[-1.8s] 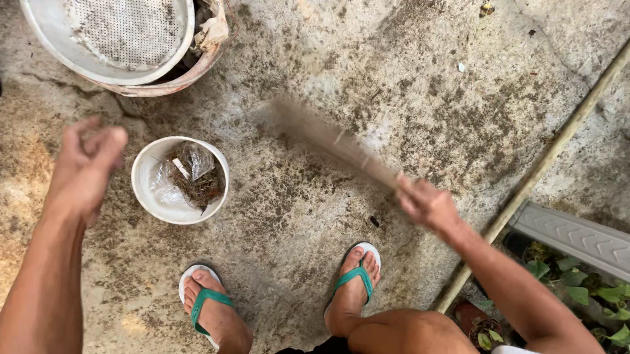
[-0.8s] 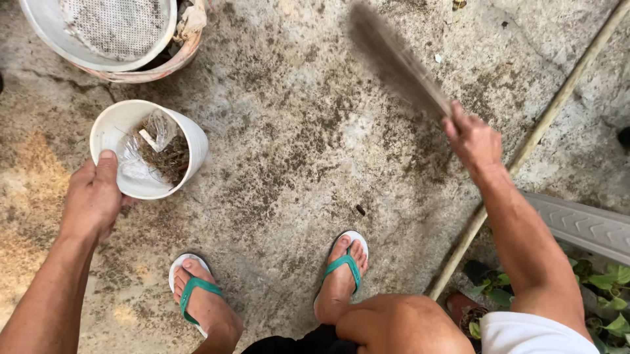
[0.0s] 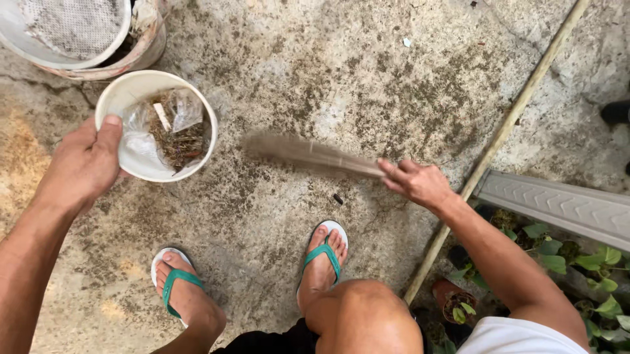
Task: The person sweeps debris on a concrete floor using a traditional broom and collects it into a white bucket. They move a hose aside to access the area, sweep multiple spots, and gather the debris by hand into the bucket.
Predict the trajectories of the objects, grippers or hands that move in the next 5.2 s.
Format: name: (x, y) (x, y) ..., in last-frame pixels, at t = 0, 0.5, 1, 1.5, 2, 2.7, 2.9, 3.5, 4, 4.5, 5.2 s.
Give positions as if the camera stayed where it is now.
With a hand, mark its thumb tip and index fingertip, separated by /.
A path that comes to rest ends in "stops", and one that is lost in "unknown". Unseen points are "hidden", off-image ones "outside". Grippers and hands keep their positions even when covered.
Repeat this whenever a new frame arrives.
stick broom: (325, 157) (362, 135) (449, 55) (352, 153) (336, 86) (397, 47) (380, 138) (434, 32) outside (573, 27) (486, 40)
small white bucket: (156, 126) (197, 80) outside outside outside outside outside outside outside (212, 1) (229, 32)
left hand: (113, 119)/(123, 131) (165, 54)/(167, 69) outside outside outside outside outside outside outside outside outside
right hand: (393, 167)/(386, 149) (418, 158)/(415, 139) (434, 82)/(443, 83) (301, 139)/(301, 146) (294, 65)/(287, 74) (369, 52)/(371, 62) (359, 104)/(351, 106) (408, 37)/(408, 50) outside/(461, 3) (554, 55)/(552, 55) (454, 88)/(486, 77)

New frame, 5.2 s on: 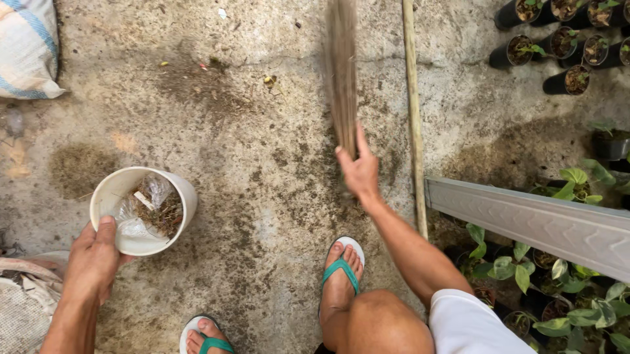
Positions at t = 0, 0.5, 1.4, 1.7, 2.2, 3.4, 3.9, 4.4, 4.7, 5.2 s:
stick broom: (342, 98) (397, 87) (362, 126) (362, 108) (461, 100) (339, 31) outside outside outside outside
yellowish hose: (415, 128) (415, 128) (410, 122) (426, 126) (446, 120) (454, 119) (459, 113) (471, 109) (470, 109) (442, 118)
left hand: (106, 221)/(115, 218) (133, 193)/(81, 176) (410, 138)/(417, 135) (413, 132)/(425, 131) (422, 127)/(433, 125) (429, 121)/(447, 121) (442, 124)/(450, 124) (463, 124)/(460, 127) (459, 122)/(460, 124) (418, 131)/(429, 127)
right hand: (343, 152)/(363, 123) (364, 147)/(374, 138) (353, 196)/(370, 178) (329, 163)/(360, 153) (370, 127)/(376, 135) (325, 92)/(353, 71) (355, 11)/outside (361, 13)/outside (341, 7)/outside (304, 58)/(324, 39)

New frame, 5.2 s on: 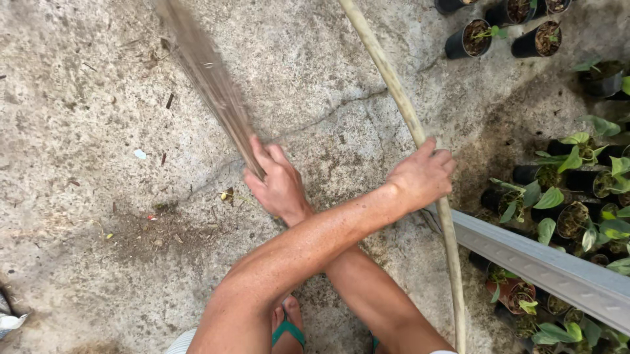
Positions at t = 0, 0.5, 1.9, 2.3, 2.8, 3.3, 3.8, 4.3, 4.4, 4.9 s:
stick broom: (219, 93) (294, 143) (274, 97) stops
yellowish hose: (425, 152) (404, 157) (380, 109) stops
small black plant pot: (602, 81) (602, 81) hidden hidden (590, 88) (604, 87) (607, 109) (594, 108) stops
left hand: (409, 192)/(419, 183) (409, 189)/(422, 174) (349, 109)/(342, 83) (345, 91)/(319, 66) (342, 99)/(315, 71) (340, 102)/(316, 71) (341, 101)/(319, 70) (348, 97)/(318, 72) (350, 97)/(321, 72) (353, 90)/(326, 65)
right hand: (257, 169)/(269, 135) (283, 220)/(305, 190) (405, 119)/(397, 131) (577, 82)/(558, 95) (614, 84)/(614, 88) (616, 89)/(617, 95) outside (618, 122)/(606, 121) (607, 117)/(595, 116) (474, 47)/(472, 47)

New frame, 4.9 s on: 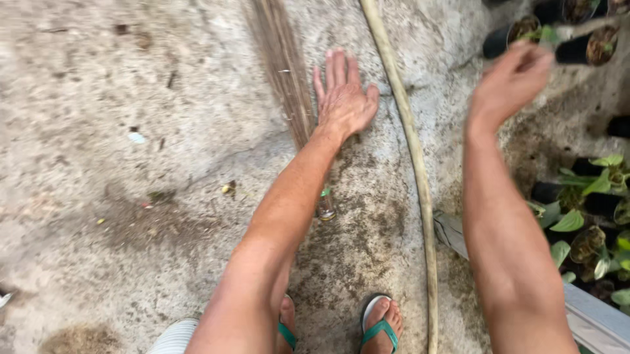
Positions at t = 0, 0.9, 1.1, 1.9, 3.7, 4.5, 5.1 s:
stick broom: (292, 93) (274, 131) (193, 95) (204, 98) (120, 236) (130, 116) (92, 70)
small white bucket: (174, 339) (174, 339) (174, 339) outside outside outside outside
left hand: (375, 83)/(348, 51) outside/(64, 337) outside/(130, 336) outside outside outside outside
right hand: (518, 47)/(514, 46) (245, 178)/(264, 145) (210, 162)/(232, 128) (268, 142)/(244, 103) (198, 222)/(174, 236) (211, 150)/(209, 131) (156, 114)/(144, 89)

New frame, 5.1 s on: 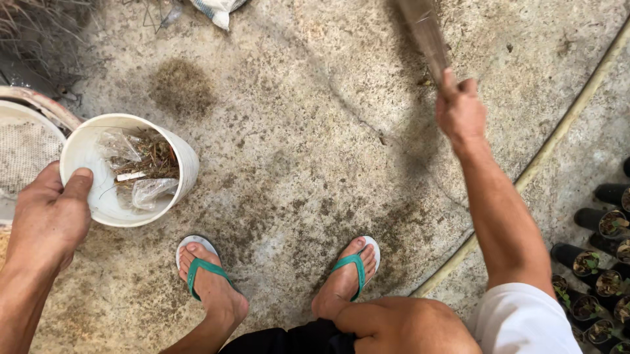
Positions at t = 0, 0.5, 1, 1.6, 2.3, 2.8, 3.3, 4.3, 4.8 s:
stick broom: (429, 39) (263, 171) (270, 159) (232, 126) (346, 204) (420, 98) (443, 69) (341, 107) (327, 93)
small white bucket: (128, 169) (116, 153) (111, 159) (114, 167) (124, 174) (138, 166) (147, 159) (157, 155) (155, 162)
left hand: (85, 171)/(90, 173) (71, 162)/(79, 159) (67, 171)/(75, 165) (70, 178)/(77, 172) (83, 182)/(91, 172) (98, 174)/(103, 165) (106, 164)/(112, 158) (118, 163)/(124, 162) (113, 169)/(119, 164)
right hand: (437, 88)/(443, 76) (318, 190)/(309, 177) (330, 190)/(323, 174) (286, 179)/(281, 163) (400, 212)/(385, 198) (445, 162)/(441, 144) (459, 127)/(456, 108) (390, 145)/(374, 131) (372, 123)/(379, 127)

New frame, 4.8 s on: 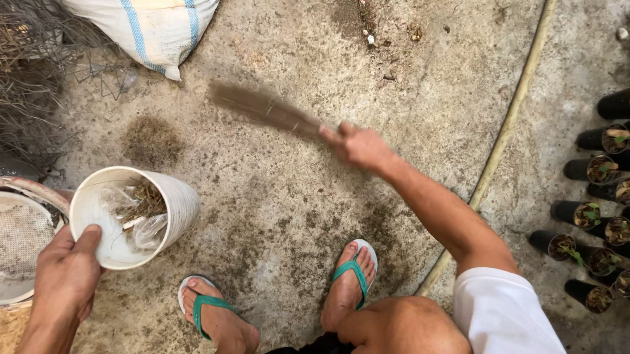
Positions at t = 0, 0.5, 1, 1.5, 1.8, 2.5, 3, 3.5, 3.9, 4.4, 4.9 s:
stick broom: (283, 117) (284, 101) (326, 96) (365, 128) (347, 168) (466, 59) (470, 50) outside outside outside outside
small white bucket: (133, 216) (135, 223) (156, 220) (161, 211) (167, 196) (239, 87) (237, 64) (278, 15) outside outside outside
left hand: (95, 231)/(102, 226) (99, 234)/(106, 228) (121, 234)/(130, 231) (127, 220)/(135, 218) (137, 201)/(141, 198) (214, 86)/(212, 91) (211, 57)/(210, 61) (253, 6)/(252, 12) outside outside outside
right hand: (330, 134)/(343, 136) (329, 127)/(331, 121) (368, 140)/(364, 136) (416, 156)/(407, 139) (410, 168)/(394, 155) (453, 115)/(466, 93) (469, 99)/(484, 79) (510, 21)/(529, 2) (480, 33)/(485, 2) (460, 4)/outside outside

